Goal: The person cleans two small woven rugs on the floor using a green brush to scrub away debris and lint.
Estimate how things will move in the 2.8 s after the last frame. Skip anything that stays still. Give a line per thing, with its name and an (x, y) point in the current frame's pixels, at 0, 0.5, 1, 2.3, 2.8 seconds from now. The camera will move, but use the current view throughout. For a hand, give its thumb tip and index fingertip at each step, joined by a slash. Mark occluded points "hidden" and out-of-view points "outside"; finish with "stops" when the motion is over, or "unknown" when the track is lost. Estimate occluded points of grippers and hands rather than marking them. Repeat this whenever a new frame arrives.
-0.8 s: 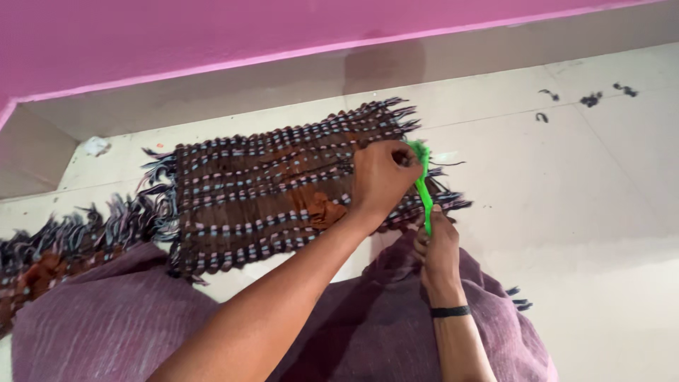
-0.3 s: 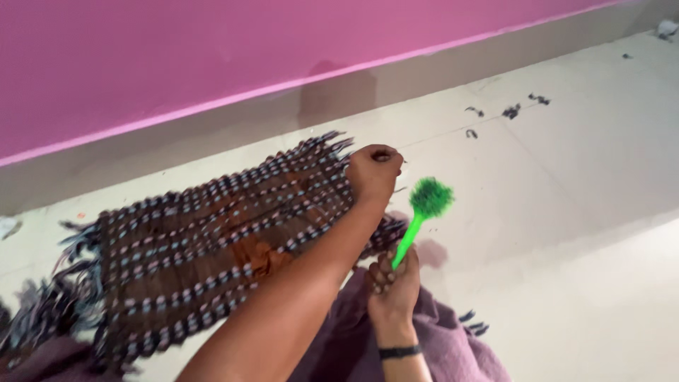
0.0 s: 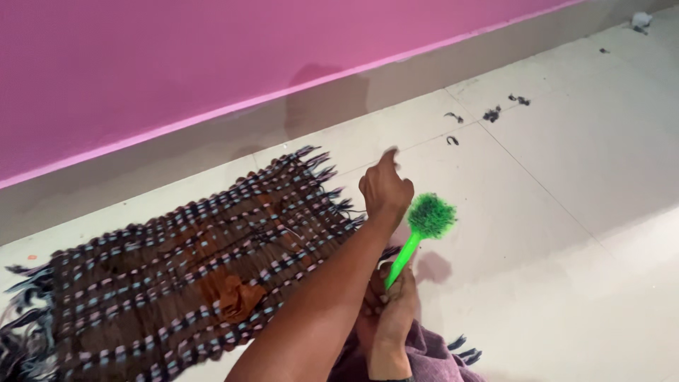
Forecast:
green scrub brush: (416, 238) (382, 232) (255, 295) (190, 348) (65, 364)
left hand: (407, 175)/(396, 158) (370, 205)/(381, 207) (207, 296)/(208, 285) (66, 377)/(76, 339) (74, 337)/(81, 325)
right hand: (407, 263)/(387, 275) (390, 263)/(376, 272) (279, 319)/(294, 314) (220, 363)/(219, 344) (83, 377)/(101, 362)

